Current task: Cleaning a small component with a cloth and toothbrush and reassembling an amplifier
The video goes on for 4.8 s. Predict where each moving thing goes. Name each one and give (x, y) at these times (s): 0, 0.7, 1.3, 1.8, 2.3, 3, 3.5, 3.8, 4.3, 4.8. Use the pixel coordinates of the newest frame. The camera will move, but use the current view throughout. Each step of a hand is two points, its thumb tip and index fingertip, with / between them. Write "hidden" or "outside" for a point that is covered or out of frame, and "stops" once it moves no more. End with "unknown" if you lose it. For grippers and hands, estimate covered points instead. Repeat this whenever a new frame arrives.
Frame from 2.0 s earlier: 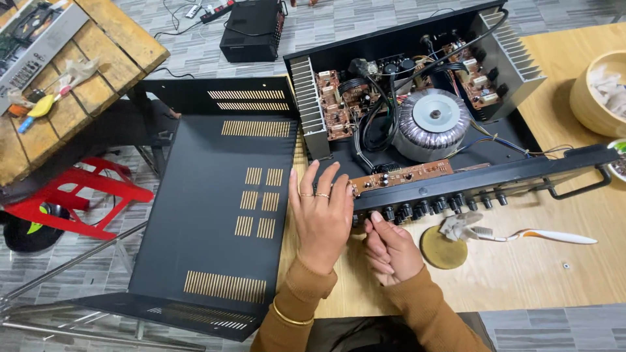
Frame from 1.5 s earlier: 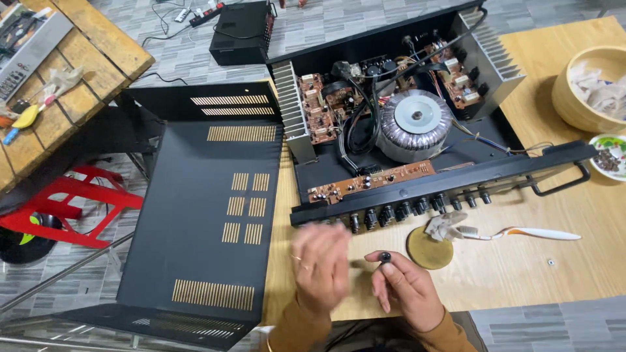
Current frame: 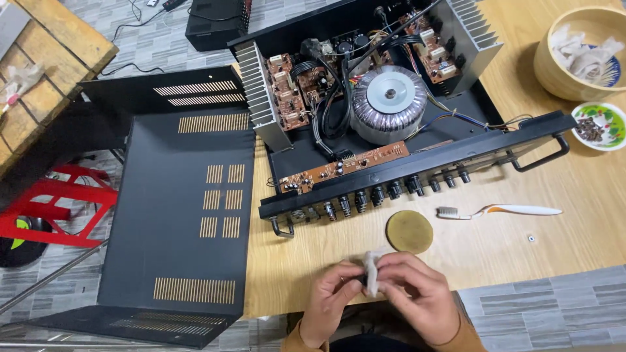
small black control knob: (362, 282) (362, 301) (366, 303) (369, 313) hidden hidden (353, 317) hidden hidden hidden
small grayish-white cleaning cloth: (372, 274) (386, 284) (373, 307) (376, 324) (361, 314) (357, 308) (360, 319) (364, 324) (361, 320) (378, 338)
left hand: (362, 282)/(367, 273) (356, 304)/(358, 297) (368, 307)/(365, 302) (369, 319)/(359, 317) (362, 297)/(360, 322) (355, 300)/(365, 309) (347, 298)/(368, 322) (356, 301)/(349, 311) (363, 306)/(355, 319) (366, 314)/(350, 324)
right hand: (381, 285)/(377, 280) (395, 292)/(386, 282) (378, 305)/(382, 315) (385, 318)/(387, 330) (363, 320)/(366, 306) (360, 316)/(370, 315) (368, 323)/(356, 315) (365, 314)/(377, 329) (365, 320)/(385, 323) (372, 326)/(375, 335)

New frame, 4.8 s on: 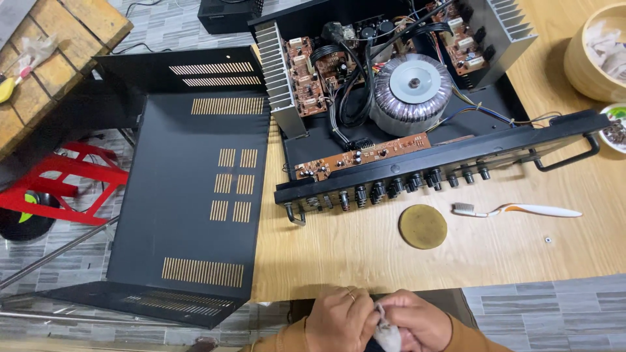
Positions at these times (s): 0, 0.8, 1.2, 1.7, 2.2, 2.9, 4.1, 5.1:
small black control knob: hidden (364, 308) (363, 307) (362, 304) (361, 302) hidden hidden (369, 292)
small grayish-white cleaning cloth: (386, 333) (404, 306) (380, 327) (380, 334) (424, 276) (378, 314) (375, 287) (385, 297)
left hand: (378, 309)/(360, 317) (368, 282)/(344, 316) (375, 300)/(353, 326) (371, 337)/(356, 317) (354, 286)/(366, 304) (371, 307)/(359, 319) (368, 274)/(364, 306) (372, 299)/(362, 283)
right hand: (379, 321)/(382, 330) (411, 306)/(403, 313) (383, 322)/(407, 331) (377, 323)/(396, 328) (422, 282)/(423, 281) (377, 321)/(389, 327) (376, 302)/(380, 301) (387, 302)/(382, 296)

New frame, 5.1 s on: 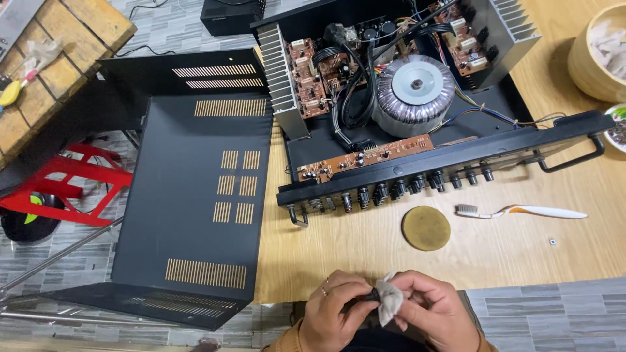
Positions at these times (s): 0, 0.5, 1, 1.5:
left hand: (375, 301)/(366, 285) (384, 308)/(378, 283) (376, 301)/(382, 282) (373, 305)/(374, 285)

